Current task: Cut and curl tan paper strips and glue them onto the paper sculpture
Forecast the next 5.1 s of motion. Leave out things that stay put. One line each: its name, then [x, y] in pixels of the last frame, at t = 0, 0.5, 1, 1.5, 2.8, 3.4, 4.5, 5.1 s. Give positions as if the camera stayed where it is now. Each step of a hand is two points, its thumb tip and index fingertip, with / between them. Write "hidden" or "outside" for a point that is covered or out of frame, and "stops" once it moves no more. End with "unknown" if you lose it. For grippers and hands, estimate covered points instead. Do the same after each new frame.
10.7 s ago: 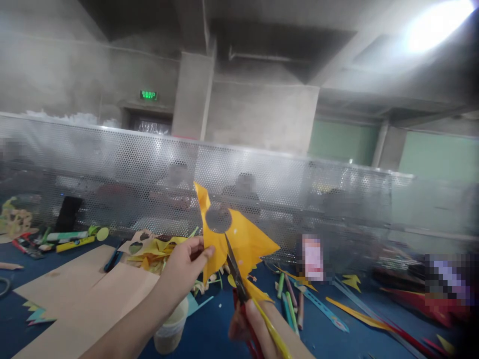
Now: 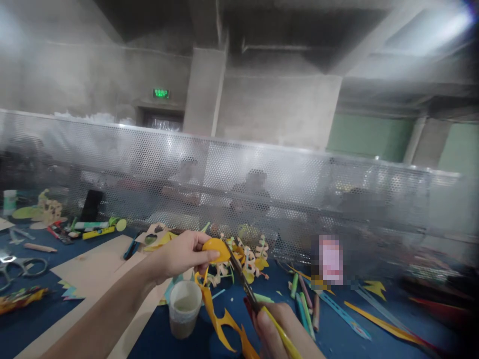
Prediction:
yellow paper sheet with cutouts: [227, 324] [247, 334] [258, 264] [249, 280] [273, 295] [251, 306] [290, 269] [304, 291]
small yellow paper disc: [216, 250] hidden hidden hidden [235, 257] [236, 259] [238, 267] [251, 297]
red and yellow handled scissors: hidden [309, 320] [303, 327] [318, 353] stops
left hand: [224, 254]/[218, 263] [215, 322]/[219, 332] [236, 263]/[238, 269] [244, 252]/[246, 256] [243, 264]/[244, 263] [245, 270]/[236, 255] [246, 271]/[243, 258] [249, 311]/[259, 285]

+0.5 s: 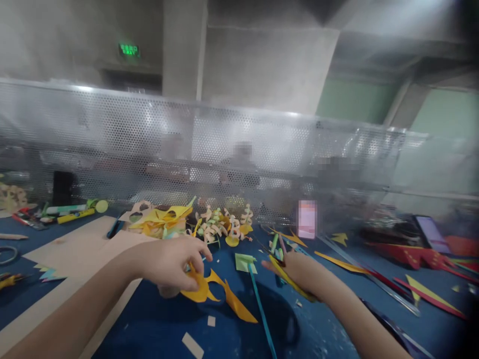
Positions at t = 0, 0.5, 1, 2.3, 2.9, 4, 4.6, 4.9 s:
yellow paper sheet with cutouts: [225, 292] [237, 231] [229, 246] [251, 255] [232, 267] [269, 232] [281, 249] [281, 249]
small yellow paper disc: hidden hidden hidden [214, 226] [215, 228] [218, 236] [230, 260] [228, 262]
red and yellow handled scissors: [283, 271] [278, 276] [288, 297] stops
left hand: [194, 287]/[198, 294] [215, 232]/[217, 238] [221, 221]/[224, 224] [221, 232]/[223, 231] [223, 237]/[217, 224] [225, 238]/[223, 226] [227, 273]/[237, 249] [230, 262]/[228, 251]
right hand: [265, 262]/[281, 272] [276, 276]/[276, 270] [255, 231]/[244, 253] [252, 246]/[259, 251] [237, 265]/[231, 252] [282, 228]/[279, 226] [250, 243]/[250, 246] [232, 259]/[233, 259]

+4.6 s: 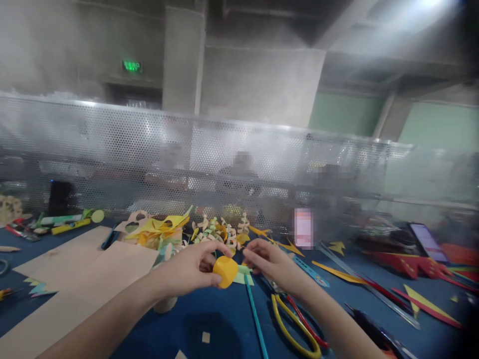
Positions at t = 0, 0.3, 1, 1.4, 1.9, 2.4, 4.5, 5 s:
small yellow paper disc: [225, 271] [222, 273] [205, 314] [201, 340] [202, 332] [198, 339] hidden hidden
left hand: [222, 284]/[232, 259] [225, 273]/[224, 262] [204, 331]/[208, 307] [210, 343]/[204, 340] [205, 338]/[198, 334] [203, 349]/[191, 346] [145, 212]/[144, 208] [147, 220]/[147, 214]
right hand: [245, 253]/[246, 256] [226, 270]/[228, 270] [209, 298]/[211, 302] [207, 334]/[210, 327] [202, 327]/[209, 320] [199, 343]/[204, 332] unknown

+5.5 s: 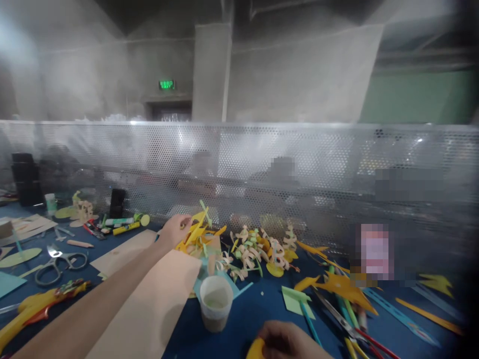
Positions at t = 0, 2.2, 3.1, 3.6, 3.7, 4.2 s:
small yellow paper disc: [256, 350] outside stops
small plastic cup: [216, 304] [387, 305] [408, 320] stops
short light blue stick: [245, 289] [247, 285] [272, 326] [271, 330] [274, 329] [270, 323]
left hand: [191, 220]/[192, 217] [252, 294]/[250, 295] [271, 330]/[273, 329] outside/[273, 346] outside/[273, 346] [271, 345]/[274, 345]
right hand: [256, 346]/[256, 344] [378, 300]/[388, 293] [276, 345]/[274, 352] [278, 351]/[273, 358] stops

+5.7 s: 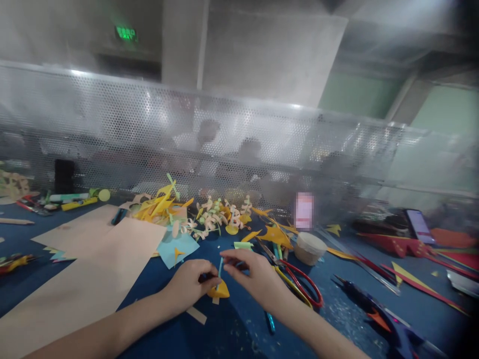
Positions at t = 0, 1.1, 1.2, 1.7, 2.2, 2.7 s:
dark blue hot glue gun: [376, 314] hidden hidden hidden [344, 247] [262, 256]

